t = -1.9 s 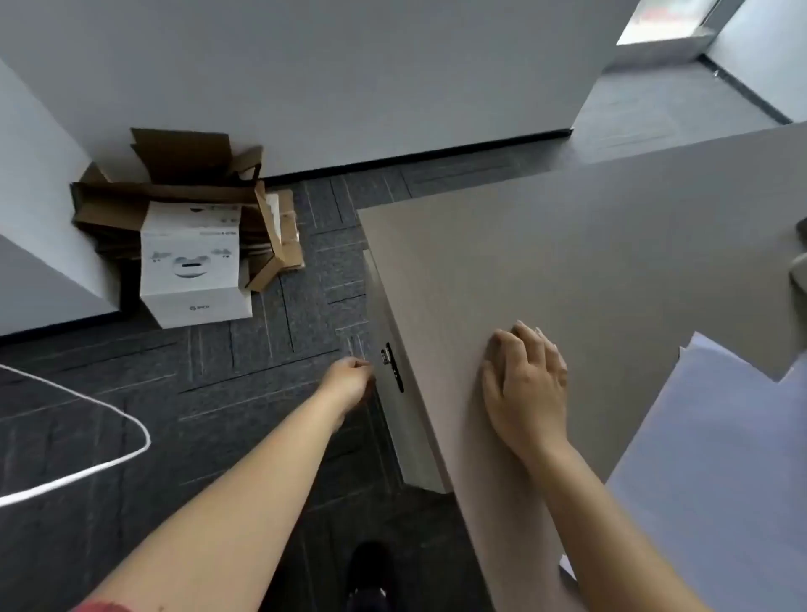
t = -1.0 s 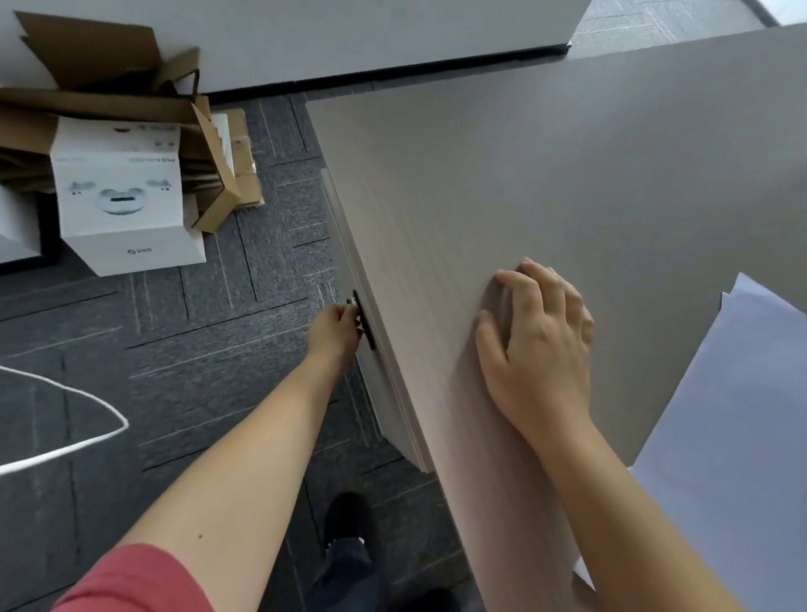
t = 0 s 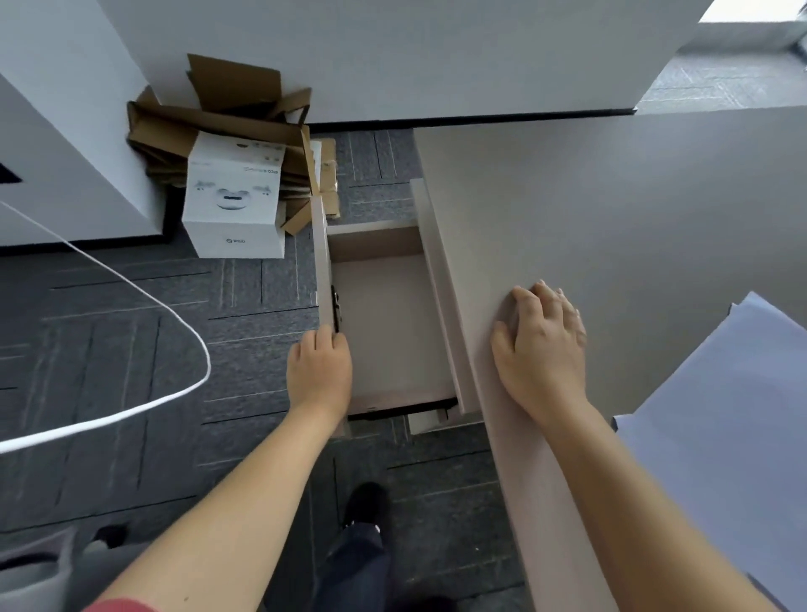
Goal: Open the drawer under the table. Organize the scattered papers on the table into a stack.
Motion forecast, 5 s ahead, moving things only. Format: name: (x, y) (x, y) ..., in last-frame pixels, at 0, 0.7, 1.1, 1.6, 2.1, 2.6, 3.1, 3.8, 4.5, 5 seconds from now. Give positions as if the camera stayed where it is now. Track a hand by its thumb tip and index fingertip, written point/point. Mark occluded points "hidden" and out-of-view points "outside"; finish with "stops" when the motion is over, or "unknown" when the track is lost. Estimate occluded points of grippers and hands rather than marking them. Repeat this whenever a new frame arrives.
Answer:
light wooden drawer: (385, 322) (324, 326) (334, 313) stops
stack of white paper sheets: (731, 435) (731, 435) (731, 435) (731, 435) outside outside (705, 479) (773, 524) (767, 570) outside
left hand: (324, 380)/(330, 360) (202, 398)/(198, 358) (341, 301)/(341, 278) (718, 387)/(688, 343) (778, 481)/(748, 403) outside/(762, 399) (718, 405)/(743, 400) outside/(801, 441) (758, 519)/(768, 529) (700, 571)/(700, 571)
right hand: (501, 320)/(511, 287) (476, 318)/(481, 287) (535, 328)/(530, 295) outside outside outside outside outside outside outside

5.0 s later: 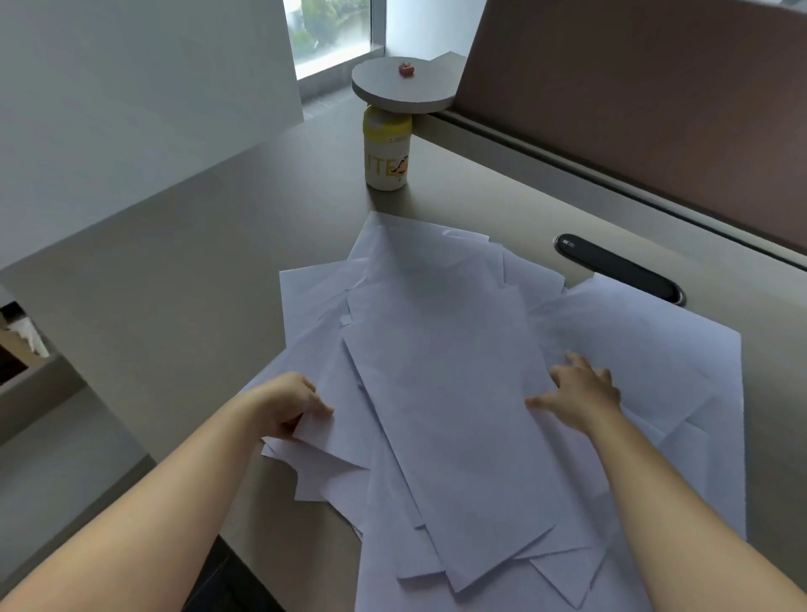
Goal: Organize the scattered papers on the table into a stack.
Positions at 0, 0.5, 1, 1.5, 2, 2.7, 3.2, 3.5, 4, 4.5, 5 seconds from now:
stack of white paper sheets: (448, 410) (450, 414) (433, 410) (433, 401) (418, 345) (413, 335) (415, 351) (423, 360) (456, 413) (466, 417) (465, 424)
left hand: (330, 414)/(322, 414) (372, 371)/(372, 390) (353, 388)/(356, 379) (376, 394)/(378, 378) (358, 309)/(363, 304) (366, 290)/(358, 298) (376, 311)/(374, 312) (387, 329)/(374, 315) (402, 353)/(378, 323) (431, 380)/(408, 324) (421, 404)/(389, 394)
right hand: (525, 396)/(546, 386) (514, 416)/(527, 412) (503, 407)/(510, 411) (507, 399)/(522, 387) (526, 371)/(562, 364) (537, 382)/(572, 391) (513, 379)/(540, 377) (486, 386)/(502, 387) (548, 451)/(558, 462) (546, 438)/(592, 425) (526, 458)/(541, 448)

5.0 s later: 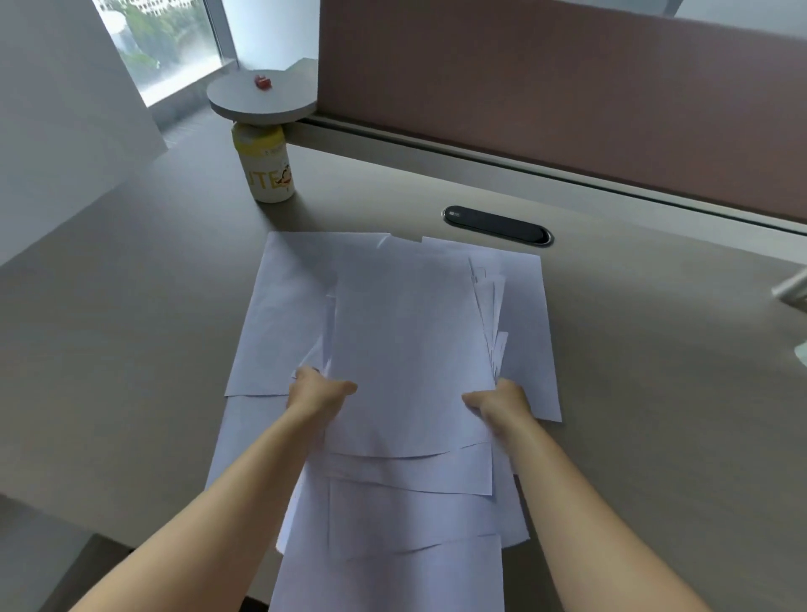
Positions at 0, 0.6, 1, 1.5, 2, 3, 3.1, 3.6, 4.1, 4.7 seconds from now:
stack of white paper sheets: (406, 391) (438, 353) (420, 346) (384, 316) (376, 336) (350, 300) (333, 299) (323, 333) (316, 332) (402, 338)
left hand: (363, 387)/(332, 390) (334, 335)/(312, 329) (359, 340)/(363, 337) (324, 299)/(328, 288) (310, 318)/(294, 330) (286, 308)/(290, 294) (272, 308)/(273, 294) (268, 323)/(246, 327) (254, 328)/(257, 317) (302, 323)/(276, 308)
right hand: (463, 401)/(475, 390) (503, 363)/(506, 352) (473, 353)/(471, 346) (452, 320)/(464, 307) (463, 333)/(502, 319) (449, 307)/(450, 313) (434, 303)/(433, 306) (384, 310)/(389, 321) (372, 319)/(376, 312) (467, 344)/(463, 330)

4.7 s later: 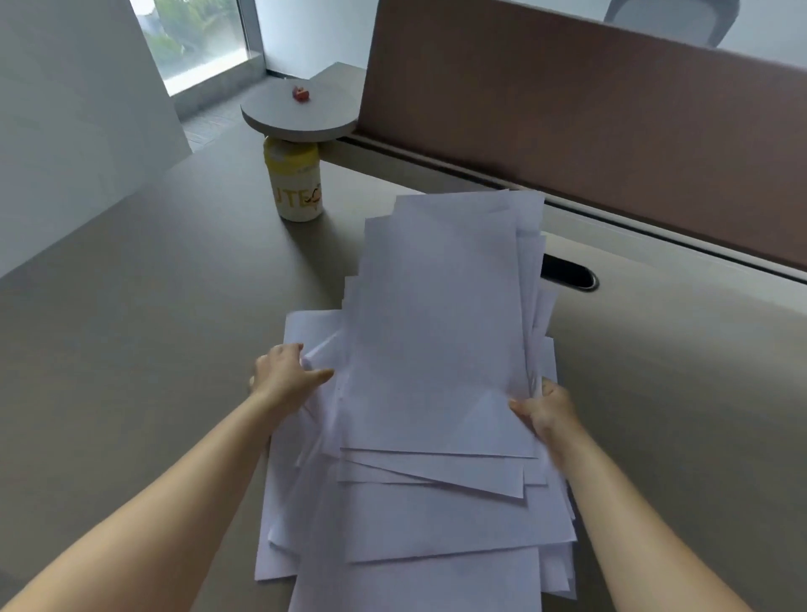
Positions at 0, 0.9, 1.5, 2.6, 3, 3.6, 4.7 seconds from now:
stack of white paper sheets: (435, 391) (451, 397) (444, 419) (377, 436) (360, 423) (230, 296) outside
left hand: (326, 366)/(297, 344) (323, 348)/(326, 349) (326, 379)/(326, 377) (299, 433)/(290, 446) (281, 414)/(254, 415) (147, 352)/(123, 327) outside
right hand: (509, 406)/(503, 387) (525, 397)/(519, 389) (519, 415)/(537, 406) (438, 403)/(447, 398) (415, 393)/(442, 385) (322, 304)/(319, 284) (131, 122)/(125, 90)

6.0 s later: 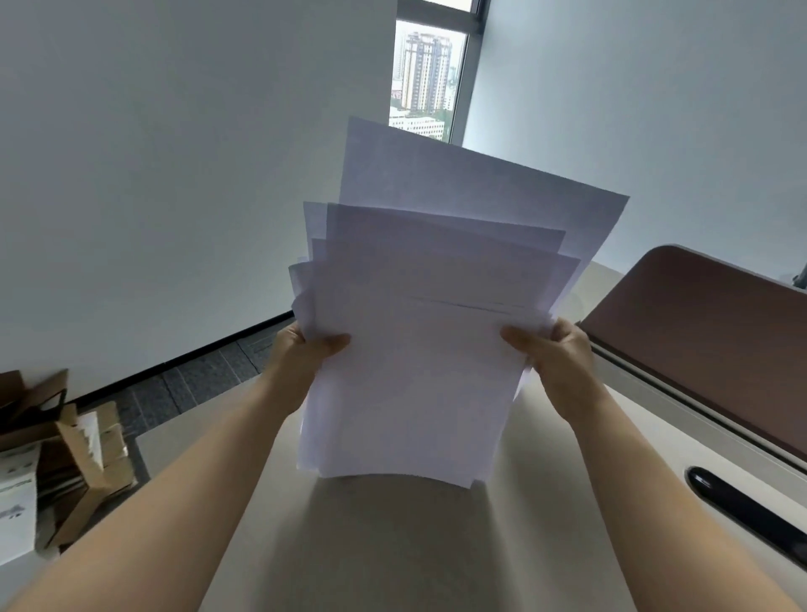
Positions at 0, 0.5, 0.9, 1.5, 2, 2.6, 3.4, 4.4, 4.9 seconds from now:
stack of white paper sheets: (422, 322) (416, 354) (423, 345) (425, 349) (436, 360) (438, 358) (427, 370) (436, 369) (443, 382)
left hand: (348, 342)/(353, 326) (357, 344)/(365, 309) (373, 353)/(377, 320) (368, 346)/(372, 326) (382, 354)/(385, 322) (397, 338)/(396, 313) (376, 346)/(376, 317) (387, 383)/(386, 358) (396, 409)/(394, 388)
right hand: (494, 333)/(500, 321) (467, 369)/(473, 321) (472, 362)/(471, 325) (475, 357)/(481, 330) (494, 372)/(486, 340) (484, 355)/(485, 331) (488, 330)/(491, 287) (486, 391)/(484, 367) (491, 417)/(488, 387)

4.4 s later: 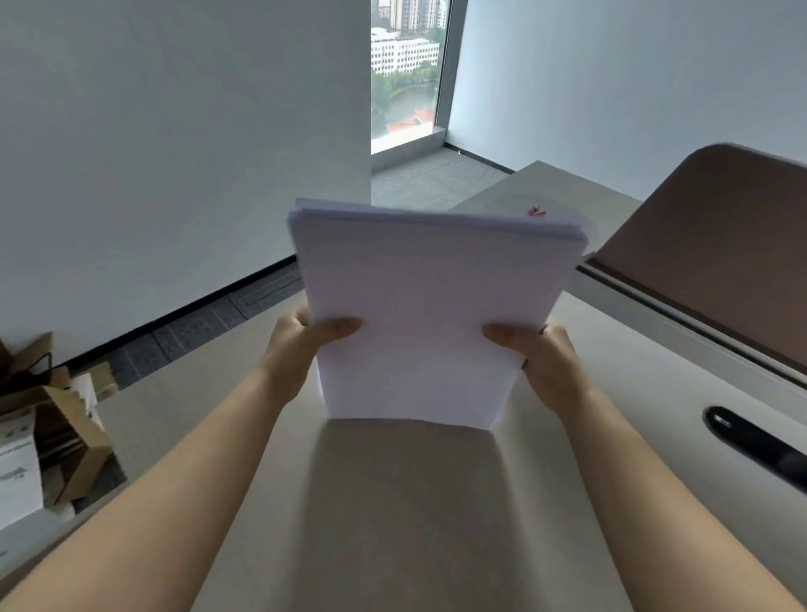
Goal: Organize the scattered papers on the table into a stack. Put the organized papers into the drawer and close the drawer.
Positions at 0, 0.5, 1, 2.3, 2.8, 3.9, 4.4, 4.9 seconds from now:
stack of white paper sheets: (422, 315) (432, 330) (431, 338) (374, 360) (367, 371) (266, 453) outside outside
left hand: (362, 334)/(362, 305) (374, 365)/(374, 340) (375, 347)/(367, 313) (258, 336)/(252, 318) (265, 369)/(262, 337) (121, 509)/(128, 486) outside outside
right hand: (484, 338)/(481, 310) (490, 369)/(487, 333) (501, 344)/(495, 309) (487, 347)/(481, 338) (470, 360)/(466, 332) (393, 406)/(374, 397) (186, 482)/(191, 453) (193, 509)/(201, 474)

